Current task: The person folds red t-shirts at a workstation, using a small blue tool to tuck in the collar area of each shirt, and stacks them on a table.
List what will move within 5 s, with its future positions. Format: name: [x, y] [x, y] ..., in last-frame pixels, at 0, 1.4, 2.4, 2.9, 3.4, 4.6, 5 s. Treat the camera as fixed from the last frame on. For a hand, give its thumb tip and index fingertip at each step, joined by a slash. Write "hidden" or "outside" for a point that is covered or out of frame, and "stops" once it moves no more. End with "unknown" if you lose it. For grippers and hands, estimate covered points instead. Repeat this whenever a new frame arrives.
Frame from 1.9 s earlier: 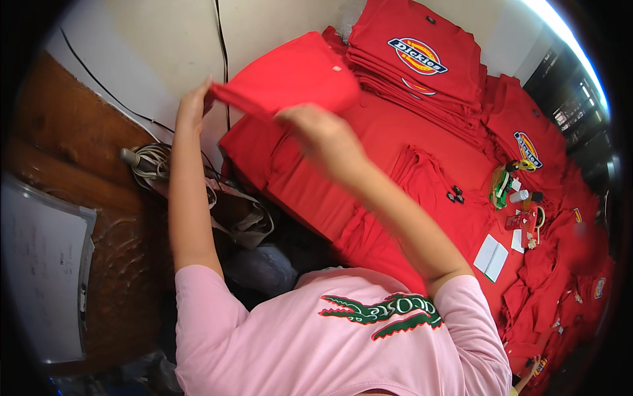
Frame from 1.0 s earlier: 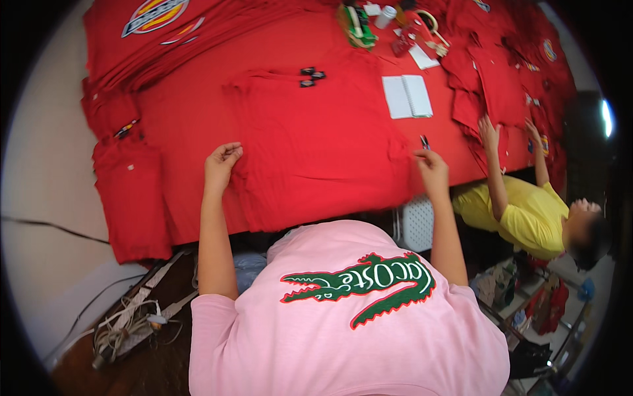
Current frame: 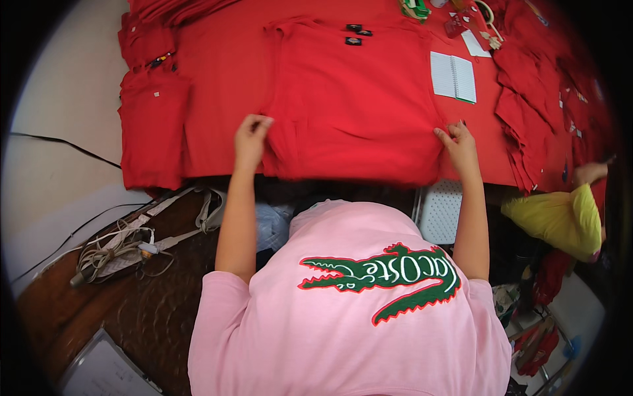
red sleeveless logo shirt: [354, 109] [359, 138] [353, 153] [358, 157] stops
left hand: [265, 118]/[266, 120] [272, 88]/[271, 85] [272, 170]/[276, 155] [321, 236]/[323, 231] [324, 232]/[314, 230] [324, 248]/[322, 243] [358, 222]/[349, 219]
right hand: [440, 133]/[448, 135] [428, 94]/[429, 93] [430, 177]/[431, 169] [413, 241]/[411, 234] [411, 238]/[410, 242] [414, 266]/[411, 252] [397, 224]/[396, 223]

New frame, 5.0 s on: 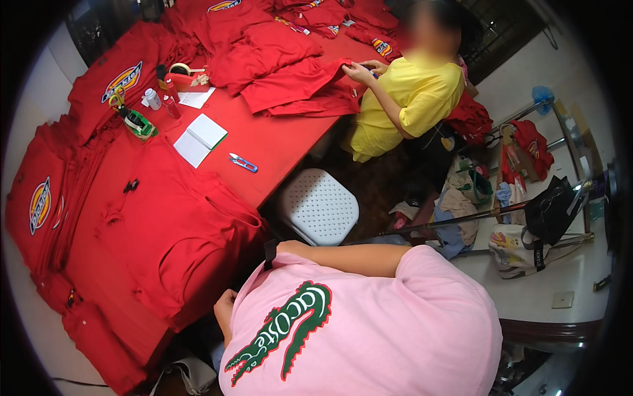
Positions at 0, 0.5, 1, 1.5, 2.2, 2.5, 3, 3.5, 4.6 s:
left hand: [245, 298]/[238, 302] [242, 341]/[237, 347] [245, 356]/[243, 364] [244, 356]/[244, 365] [234, 311]/[238, 316] [246, 294]/[254, 291] [208, 303]/[213, 305] [240, 335]/[255, 338] [272, 280]/[274, 280]
right hand: [276, 267]/[278, 266] [347, 265]/[346, 260] [369, 267]/[368, 262] [369, 257]/[369, 253] [313, 248]/[311, 245] [316, 253]/[319, 256] [296, 211]/[287, 213] [324, 246]/[333, 256] [290, 258]/[289, 254]

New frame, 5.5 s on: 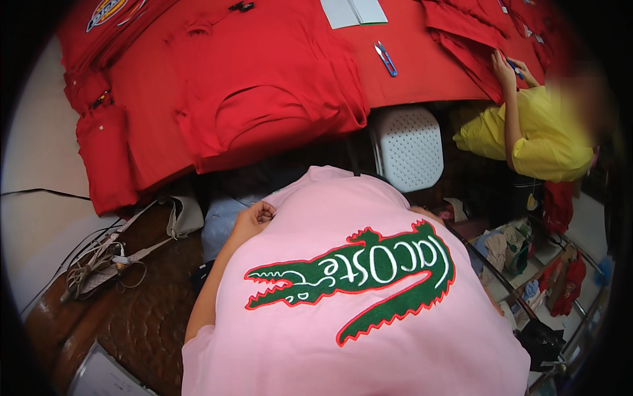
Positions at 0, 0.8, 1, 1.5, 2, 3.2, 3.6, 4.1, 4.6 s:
red sleeveless logo shirt: [273, 117] [273, 117] [273, 117] [273, 117] [273, 117] [227, 86] [239, 58] [251, 67] [250, 64]
left hand: [275, 221]/[272, 215] [261, 254]/[259, 245] [258, 210]/[253, 203] [252, 214]/[244, 217] [281, 205]/[285, 197] [115, 127]/[126, 111] [142, 30]/[146, 31] [177, 109]/[181, 110] [185, 93]/[179, 94]
right hand: [410, 223]/[408, 210] [385, 179]/[385, 187] [385, 177]/[391, 185] [400, 171]/[404, 168] [378, 194]/[369, 186] [381, 11]/[368, 5] outside [358, 62]/[369, 61] [345, 61]/[353, 64]

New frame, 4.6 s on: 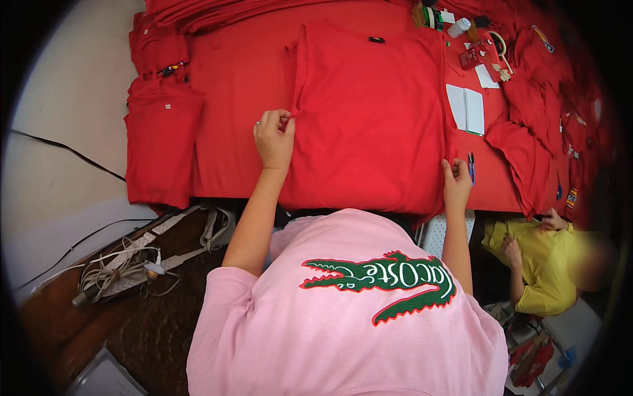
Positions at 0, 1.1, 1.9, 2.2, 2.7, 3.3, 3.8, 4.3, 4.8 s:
red sleeveless logo shirt: [368, 124] [363, 107] [370, 102] [368, 102] [365, 105] [365, 105] [365, 105] [368, 107] [366, 120]
left hand: [292, 119]/[287, 117] [265, 132]/[269, 121] [274, 126]/[271, 125] [315, 133]/[314, 125] [312, 156]/[302, 132] [238, 138]/[239, 136] [242, 198]/[234, 180] [366, 176]/[370, 175] [351, 171]/[353, 169]
right hand: [445, 161]/[449, 165] [447, 166]/[444, 147] [468, 146]/[468, 144] [440, 143]/[443, 128] [441, 161]/[447, 144] [468, 174]/[474, 169] [460, 153]/[463, 146] [420, 152]/[423, 149] [381, 176]/[384, 157]

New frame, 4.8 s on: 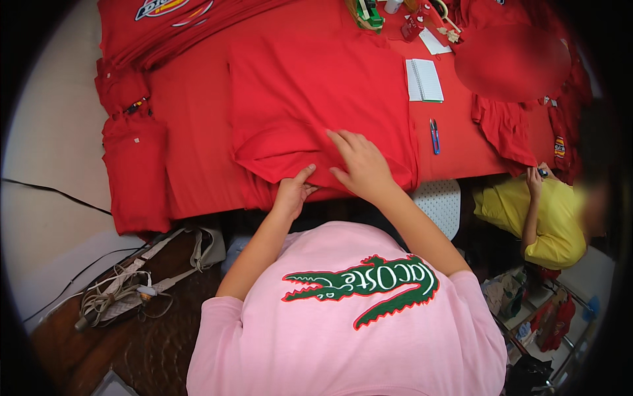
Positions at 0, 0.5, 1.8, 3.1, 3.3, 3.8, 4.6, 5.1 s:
red sleeveless logo shirt: [321, 114] [311, 110] [292, 155] [353, 73] [356, 9] [322, 75] [329, 129] [329, 129]
left hand: [311, 166]/[315, 163] [242, 178]/[238, 169] [261, 197]/[250, 139] [160, 287]/[142, 284] [111, 343]/[87, 341] [58, 190]/[33, 177] [284, 259]/[277, 249] [298, 130]/[283, 105]
right hand: [339, 163]/[337, 144] [375, 77]/[366, 73] [340, 172]/[325, 179] [570, 185]/[575, 182] unknown

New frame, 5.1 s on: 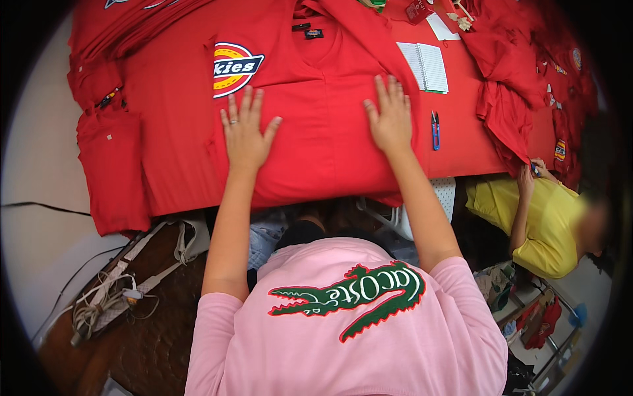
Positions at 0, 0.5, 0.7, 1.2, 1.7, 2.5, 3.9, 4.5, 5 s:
red sleeveless logo shirt: [318, 114] [318, 114] [318, 116] [322, 114] [317, 117] [311, 98] [385, 89] outside [298, 92]
left hand: [282, 119]/[265, 91] [262, 111]/[245, 88] [234, 100]/[211, 94] [207, 94]/[207, 97] [203, 95]/[204, 98] [276, 129]/[257, 99] [307, 121]/[293, 98] unknown
right hand: [365, 103]/[379, 78] [403, 87]/[419, 74] [407, 88]/[416, 82] [440, 88]/[441, 89] [434, 85]/[435, 86] [341, 140]/[350, 108] [190, 56]/[205, 54] unknown

